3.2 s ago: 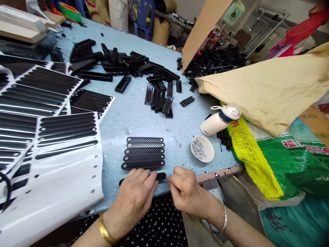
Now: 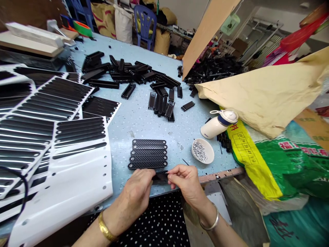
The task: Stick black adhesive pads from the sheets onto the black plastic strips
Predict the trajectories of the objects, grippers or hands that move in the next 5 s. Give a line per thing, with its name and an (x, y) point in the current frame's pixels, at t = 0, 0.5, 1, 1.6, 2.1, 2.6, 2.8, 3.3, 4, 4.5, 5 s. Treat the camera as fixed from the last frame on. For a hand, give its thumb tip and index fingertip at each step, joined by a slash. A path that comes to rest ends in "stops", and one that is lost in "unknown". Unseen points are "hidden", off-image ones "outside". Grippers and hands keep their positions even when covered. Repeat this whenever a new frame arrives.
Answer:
black plastic strip with pad: (154, 178) (155, 178) (155, 178) (154, 177) (143, 183) (136, 186) (146, 181) (141, 191) (137, 190) (135, 192) (133, 192)
white sheet of black pads: (77, 161) (77, 161) (77, 161) (77, 161) (76, 174) (76, 198) (90, 186) stops
left hand: (150, 181)/(159, 175) (150, 181)/(160, 175) (151, 180)/(160, 176) (151, 182)/(161, 176) (54, 242)/(65, 213) (86, 241)/(89, 224) (119, 199)/(122, 185) (122, 195)/(130, 185) (125, 193)/(131, 184) (124, 193)/(132, 185) (124, 192)/(132, 187)
right hand: (167, 176)/(167, 176) (168, 175)/(166, 169) (168, 175)/(164, 167) (163, 172)/(163, 175) (151, 188)/(143, 185) (131, 199)/(120, 199) (149, 186)/(145, 182) (141, 196)/(138, 189) (133, 188)/(131, 193) (136, 183)/(135, 195) (130, 185)/(133, 196)

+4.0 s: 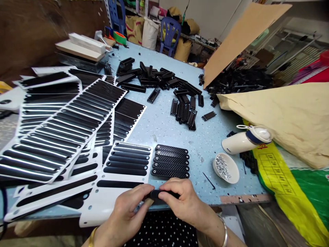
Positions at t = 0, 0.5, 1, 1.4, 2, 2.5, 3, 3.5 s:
black plastic strip with pad: (158, 196) (156, 198) (154, 197) (163, 197) (164, 189) (174, 190) stops
white sheet of black pads: (121, 181) (121, 181) (121, 181) (121, 181) (121, 181) (114, 186) (113, 209) (122, 205)
black adhesive pad: (120, 184) (120, 184) (120, 184) (120, 184) (120, 184) (120, 184) (120, 184) (129, 219)
left hand: (150, 197)/(158, 190) (149, 198)/(158, 191) (149, 197)/(158, 192) (150, 197)/(159, 191) (146, 195)/(146, 197) (91, 209)/(90, 225) outside/(99, 237) outside
right hand: (159, 194)/(156, 199) (161, 190)/(159, 201) (156, 191)/(158, 202) (167, 186)/(165, 196) (173, 184)/(167, 191) (125, 223)/(116, 219) outside outside/(104, 239)

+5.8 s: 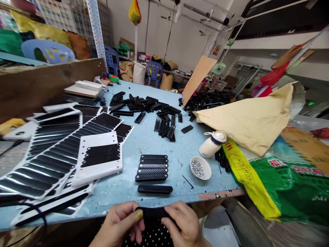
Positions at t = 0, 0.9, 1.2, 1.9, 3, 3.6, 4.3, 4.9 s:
black adhesive pad: (154, 212) (157, 192) (157, 191) (165, 173) (151, 173) stops
left hand: (146, 208)/(142, 226) (150, 188)/(147, 195) (143, 191)/(142, 193) (134, 184)/(133, 178) (138, 177)/(141, 174) stops
right hand: (167, 217)/(162, 210) (167, 199)/(164, 188) (171, 195)/(166, 189) (170, 176)/(167, 175) (162, 174)/(158, 172) (159, 175)/(154, 174) (158, 174)/(154, 175) (157, 174)/(153, 172)

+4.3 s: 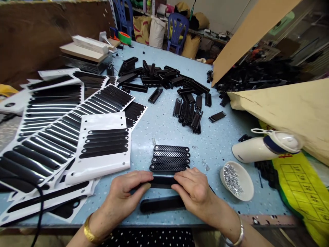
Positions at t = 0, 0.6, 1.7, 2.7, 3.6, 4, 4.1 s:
textured black plastic strip: (164, 182) (164, 182) (166, 179) (164, 180) (168, 188) stops
white sheet of black pads: (103, 145) (103, 145) (103, 145) (103, 145) (103, 145) (92, 158) (90, 172)
black adhesive pad: (164, 179) (163, 180) (165, 178) (164, 179) (168, 187) stops
left hand: (148, 183)/(155, 179) (149, 182)/(154, 180) (150, 181)/(153, 178) (152, 182)/(155, 175) (127, 193)/(138, 178) (72, 194)/(92, 184) outside/(41, 235)
right hand: (176, 184)/(170, 181) (175, 183)/(170, 179) (201, 182)/(195, 179) (183, 180)/(183, 179) (187, 178)/(184, 185) (120, 204)/(115, 189) (102, 207)/(87, 201)

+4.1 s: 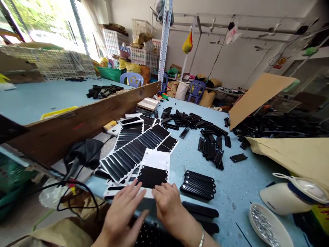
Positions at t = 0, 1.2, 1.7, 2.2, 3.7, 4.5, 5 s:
white sheet of black pads: (153, 174) (151, 180) (150, 167) stops
black adhesive pad: hidden (192, 173) (191, 204) (202, 192) stops
left hand: (139, 206)/(145, 194) (143, 196)/(139, 186) (191, 196)/(185, 207) (193, 183)/(189, 191) (188, 189)/(190, 188) stops
right hand: (158, 201)/(151, 192) (196, 157)/(191, 161) (189, 206)/(186, 200) (209, 201)/(207, 196) (208, 193)/(206, 189) stops

